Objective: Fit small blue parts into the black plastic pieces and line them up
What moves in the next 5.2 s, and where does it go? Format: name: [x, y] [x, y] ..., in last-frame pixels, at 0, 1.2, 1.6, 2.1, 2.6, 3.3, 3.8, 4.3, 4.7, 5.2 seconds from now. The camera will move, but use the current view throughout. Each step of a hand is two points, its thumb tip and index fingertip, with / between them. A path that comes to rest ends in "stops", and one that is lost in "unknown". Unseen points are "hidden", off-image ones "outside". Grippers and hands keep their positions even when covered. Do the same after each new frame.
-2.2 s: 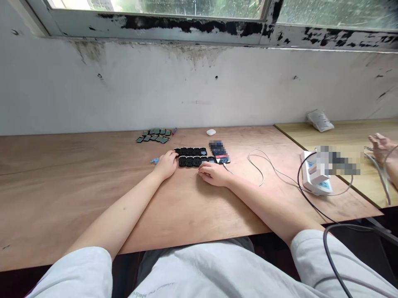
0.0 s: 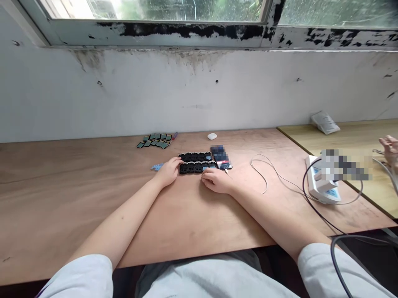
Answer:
black plastic piece: [213, 166] hidden [195, 188] [176, 173] [159, 160] [180, 171] [184, 173] stops
black plastic piece: [208, 156] [208, 156] [208, 156] [208, 156] [208, 156] [208, 156] [209, 159] [211, 161] [214, 164] [214, 166]
left hand: [177, 167]/[184, 164] [193, 189]/[193, 190] [197, 196]/[198, 186] [178, 173]/[184, 167] [153, 160]/[155, 158] [180, 175]/[184, 170] stops
right hand: [205, 181]/[203, 184] [200, 186]/[201, 187] [201, 189]/[198, 188] [201, 183]/[196, 176] [204, 182]/[201, 183] [204, 181]/[201, 183] [205, 170]/[207, 161] [203, 172]/[207, 163] [206, 170]/[209, 169] [204, 176]/[207, 182]

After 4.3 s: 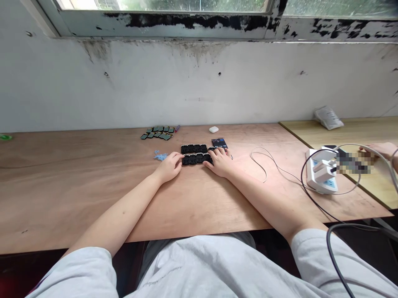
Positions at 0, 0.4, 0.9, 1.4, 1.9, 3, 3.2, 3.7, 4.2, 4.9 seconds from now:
black plastic piece: [208, 158] [208, 158] [208, 159] [196, 176] [199, 167] [173, 150] [175, 148] [181, 148] [186, 150] [186, 149]
black plastic piece: [203, 148] [203, 148] [203, 148] [203, 148] [203, 148] [203, 148] [203, 148] [206, 148] [211, 148] [211, 148]
black plastic piece: [184, 149] [184, 149] [184, 149] [184, 149] [184, 149] [184, 149] [184, 149] [187, 149] [192, 149] [192, 149]
left hand: [181, 162]/[186, 157] [181, 163]/[186, 159] [181, 162]/[186, 159] [190, 173]/[193, 167] [192, 172]/[198, 167] [175, 154]/[176, 153] [176, 154]/[178, 153] [184, 155]/[185, 151] [188, 162]/[188, 152] [189, 164]/[188, 155]
right hand: [204, 162]/[208, 153] [206, 159]/[210, 159] [204, 165]/[207, 171] [201, 179]/[195, 178] [202, 170]/[199, 164] [205, 168]/[202, 168] [205, 168]/[202, 169] [205, 168]/[202, 169] [206, 165]/[202, 167] [206, 163]/[208, 163]

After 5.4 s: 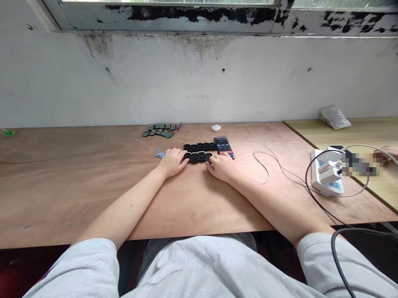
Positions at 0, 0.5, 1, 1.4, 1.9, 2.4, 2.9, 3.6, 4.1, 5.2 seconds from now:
black plastic piece: hidden [201, 175] [200, 173] [184, 162] [168, 152] [173, 149] [176, 153] [182, 157] [186, 157] [187, 157]
left hand: [187, 160]/[187, 154] [199, 179]/[198, 174] [199, 176]/[202, 174] [180, 153]/[182, 152] [163, 147]/[163, 148] [171, 150]/[173, 148] [180, 159]/[187, 151] [182, 162]/[181, 164] [187, 163]/[186, 163] [188, 163]/[190, 161]
right hand: [208, 162]/[212, 165] [202, 174]/[201, 174] [204, 169]/[206, 172] [204, 173]/[199, 173] [204, 175]/[201, 176] [204, 175]/[201, 176] [204, 175]/[202, 177] [204, 175]/[202, 177] [205, 168]/[201, 163] [202, 168]/[201, 158]

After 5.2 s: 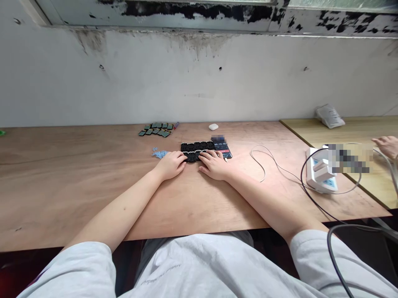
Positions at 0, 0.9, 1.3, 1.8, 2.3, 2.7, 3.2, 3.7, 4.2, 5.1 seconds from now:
black plastic piece: hidden hidden hidden [211, 157] [194, 170] [195, 170] [197, 170] stops
left hand: [185, 162]/[188, 160] [169, 154]/[169, 154] [168, 153]/[167, 154] [164, 147]/[165, 149] [186, 159]/[187, 161] [192, 167]/[195, 169] [193, 173]/[196, 172] [195, 173]/[197, 172] [194, 174]/[198, 171] [191, 175]/[199, 172]
right hand: [199, 167]/[198, 157] [204, 162]/[207, 151] [205, 158]/[209, 158] [203, 163]/[207, 167] [201, 174]/[195, 171] [201, 172]/[199, 171] [202, 172]/[200, 171] [206, 171]/[201, 170] [208, 171]/[200, 170] [209, 169]/[200, 170]

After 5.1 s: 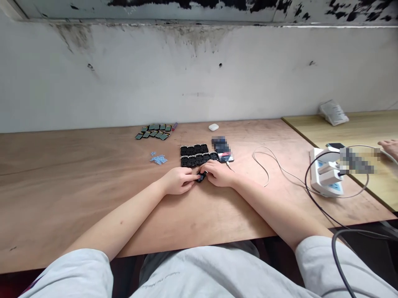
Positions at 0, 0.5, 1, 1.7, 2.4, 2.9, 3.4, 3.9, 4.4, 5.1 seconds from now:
black plastic piece: [202, 176] [203, 178] [200, 178] [203, 177] [176, 148] [178, 151] [183, 151] stops
black plastic piece: [214, 156] [214, 156] [214, 156] [214, 156] [214, 156] hidden hidden hidden hidden [195, 181]
left hand: [193, 181]/[201, 178] [193, 183]/[202, 179] [198, 182]/[200, 176] [197, 180]/[202, 175] [175, 152]/[176, 151] [176, 154]/[178, 152] [178, 157]/[183, 152] [164, 156]/[166, 151] [162, 160]/[163, 158] [183, 169]/[185, 170]
right hand: [211, 174]/[202, 176] [211, 173]/[202, 176] [208, 175]/[201, 175] [204, 178]/[202, 175] [206, 173]/[200, 168] [206, 171]/[202, 170] [208, 163]/[210, 156] [208, 163]/[212, 159] [206, 166]/[210, 165] [199, 191]/[196, 185]

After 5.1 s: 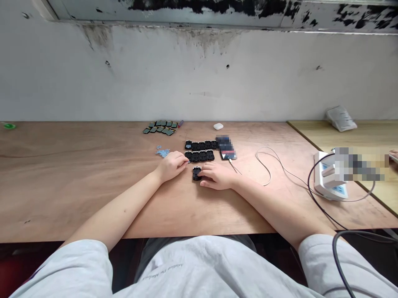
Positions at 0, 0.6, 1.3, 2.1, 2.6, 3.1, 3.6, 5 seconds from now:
black plastic piece: [197, 174] [198, 169] [200, 169] [199, 169] [199, 169] [200, 171] [180, 149] [187, 154]
left hand: [186, 162]/[188, 163] [194, 169]/[196, 170] [196, 170]/[199, 171] [195, 173]/[199, 173] [194, 175]/[200, 174] [195, 174]/[201, 171] [178, 155]/[179, 152] [162, 152]/[166, 148]
right hand: [201, 184]/[198, 179] [202, 176]/[201, 174] [203, 175]/[201, 174] [203, 175]/[201, 174] [203, 175]/[201, 173] [204, 174]/[201, 173] [208, 166]/[204, 164] [207, 156]/[211, 149]

